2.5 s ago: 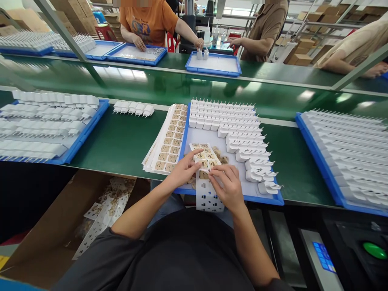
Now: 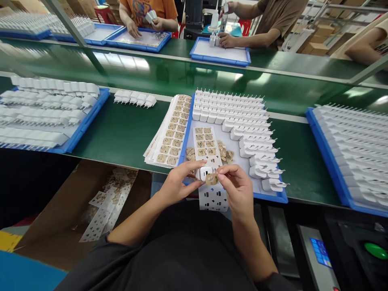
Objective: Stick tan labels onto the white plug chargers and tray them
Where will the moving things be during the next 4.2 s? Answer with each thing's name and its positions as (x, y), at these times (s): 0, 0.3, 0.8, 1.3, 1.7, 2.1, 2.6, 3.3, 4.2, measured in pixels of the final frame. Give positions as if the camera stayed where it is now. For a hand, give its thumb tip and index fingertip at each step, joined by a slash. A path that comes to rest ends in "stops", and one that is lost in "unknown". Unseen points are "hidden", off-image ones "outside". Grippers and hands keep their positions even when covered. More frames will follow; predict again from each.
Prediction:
white plug charger: (204, 173) (204, 174) (203, 174) (201, 173) (201, 173) (199, 172) (200, 170) (199, 169) (158, 107)
tan label sticker: (212, 179) (208, 176) (208, 176) (206, 175) (204, 175) (203, 174) (202, 174) (201, 173) hidden
left hand: (203, 181)/(206, 166) (203, 182)/(207, 167) (202, 183)/(207, 167) (201, 182)/(206, 167) (201, 181)/(205, 166) (200, 181)/(205, 167) (200, 179)/(202, 169) (202, 179)/(200, 169) (164, 110)/(160, 107)
right hand: (219, 174)/(219, 175) (216, 171)/(217, 172) (215, 171)/(217, 171) (213, 171)/(214, 172) (211, 171)/(212, 172) (210, 171)/(210, 173) (208, 170)/(206, 164) (206, 172)/(203, 163) (225, 157)/(222, 153)

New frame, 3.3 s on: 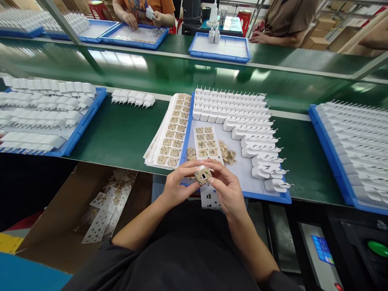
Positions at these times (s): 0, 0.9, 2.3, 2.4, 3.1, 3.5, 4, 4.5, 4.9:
white backing sheet of tan labels: (209, 155) (209, 155) (215, 177) (216, 176) (209, 176) (209, 179) (212, 175) (207, 161) (207, 161)
white plug charger: (202, 174) (157, 107) (154, 101) stops
white plug charger: hidden hidden hidden hidden hidden hidden hidden (255, 150) (240, 141)
tan label sticker: hidden hidden hidden hidden (222, 162) (224, 164) (227, 174) (222, 178) (220, 173)
left hand: (204, 182)/(202, 171) (164, 110)/(160, 107) (213, 146)/(219, 149) (214, 146)/(219, 150) (221, 163)/(222, 164) (222, 166)/(222, 169) (217, 157)/(218, 160) (250, 156)/(254, 145) (242, 149)/(239, 137)
right hand: (209, 175)/(205, 165) (227, 158)/(224, 153) (229, 166)/(225, 156) (230, 166)/(226, 156) (226, 166)/(223, 162) (226, 169)/(224, 165) (231, 175)/(230, 176) (230, 176)/(228, 178) (228, 171)/(226, 171)

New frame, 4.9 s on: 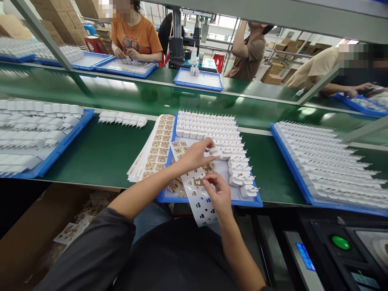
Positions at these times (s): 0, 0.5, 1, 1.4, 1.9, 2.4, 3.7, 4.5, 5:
white plug charger: (214, 153) (189, 174) (185, 179) (184, 181) (184, 181) (182, 182) (182, 181) (161, 164) (93, 127)
tan label sticker: (198, 182) (191, 190) (190, 189) (187, 182) (187, 181) (185, 183) (183, 185) hidden hidden
left hand: (216, 159)/(213, 150) (183, 173)/(185, 167) (185, 187)/(187, 171) (187, 188)/(188, 173) (187, 189)/(188, 173) (186, 188)/(188, 174) (186, 186)/(184, 180) (163, 170)/(162, 157) (100, 126)/(94, 125)
right hand: (205, 179)/(203, 180) (199, 184)/(199, 185) (194, 182)/(195, 183) (194, 176)/(194, 177) (193, 176)/(194, 176) (190, 177)/(192, 177) (188, 179)/(187, 177) (207, 166)/(208, 160) (206, 165)/(206, 162)

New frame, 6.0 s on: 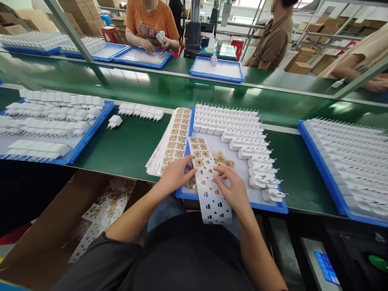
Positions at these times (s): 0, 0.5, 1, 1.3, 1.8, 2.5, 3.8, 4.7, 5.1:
white backing sheet of tan labels: (208, 182) (205, 186) (211, 185) (215, 189) (216, 202) stops
white plug charger: hidden hidden hidden hidden (243, 152) (213, 174) (209, 184) stops
tan label sticker: hidden hidden (205, 165) (217, 173) (224, 185) (232, 189) (216, 185) (213, 185) (211, 184)
left hand: (195, 169)/(196, 158) (202, 163)/(205, 153) (202, 159)/(207, 159) (199, 158)/(204, 156) (242, 158)/(244, 148) (214, 177)/(211, 163) (213, 192)/(213, 175) stops
right hand: (216, 175)/(213, 170) (208, 174)/(205, 166) (211, 166)/(209, 168) (226, 175)/(224, 177) (230, 181)/(229, 182) (237, 184)/(238, 182) (222, 180)/(223, 179) (217, 181)/(222, 179) (215, 182)/(218, 179)

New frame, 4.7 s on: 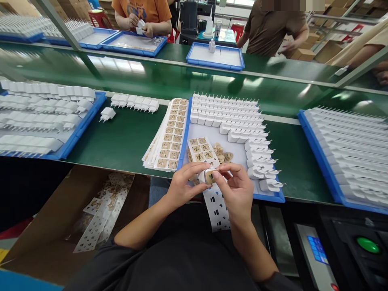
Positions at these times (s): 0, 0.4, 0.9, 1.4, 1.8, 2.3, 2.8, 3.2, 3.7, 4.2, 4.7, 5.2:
white plug charger: (207, 175) (206, 176) (205, 174) (201, 167) (202, 174) (206, 172) (207, 180) (205, 180) (205, 181) (206, 181) (202, 180) (194, 172)
tan label sticker: (210, 176) (209, 176) (206, 175) (202, 167) (204, 175) (206, 180) (213, 186) (208, 189) (207, 187) (209, 187) (204, 185) (198, 176)
left hand: (211, 184)/(210, 167) (210, 184)/(209, 168) (208, 183)/(206, 168) (203, 178)/(200, 162) (207, 184)/(205, 167) (205, 184)/(204, 166) (210, 190)/(211, 171) (207, 189)/(210, 171) (207, 188)/(210, 171) (209, 189)/(209, 172) (204, 186)/(206, 171) (197, 181)/(194, 165)
right hand: (215, 172)/(219, 170) (213, 173)/(216, 171) (213, 172)/(213, 165) (217, 180)/(215, 180) (212, 171)/(210, 170) (213, 184)/(209, 185) unknown

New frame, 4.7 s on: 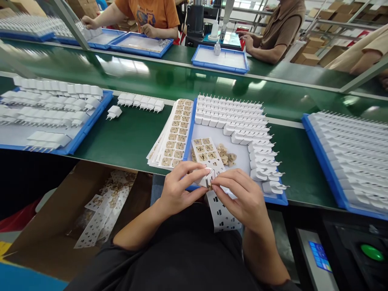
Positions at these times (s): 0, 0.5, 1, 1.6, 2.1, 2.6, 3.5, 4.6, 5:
white plug charger: (207, 179) (199, 171) (150, 136) (152, 134) (157, 136) (157, 137) (155, 139) (206, 184) (211, 185)
tan label sticker: (210, 184) (203, 175) (150, 131) hidden hidden hidden (159, 136) (209, 186) (213, 186)
left hand: (209, 185)/(212, 171) (202, 180)/(199, 164) (149, 135)/(154, 129) (156, 135)/(157, 126) (163, 137)/(162, 128) (163, 137)/(161, 128) (160, 141)/(158, 134) (209, 195)/(206, 174) (209, 196)/(206, 179)
right hand: (217, 185)/(212, 185) (228, 178)/(224, 179) unknown

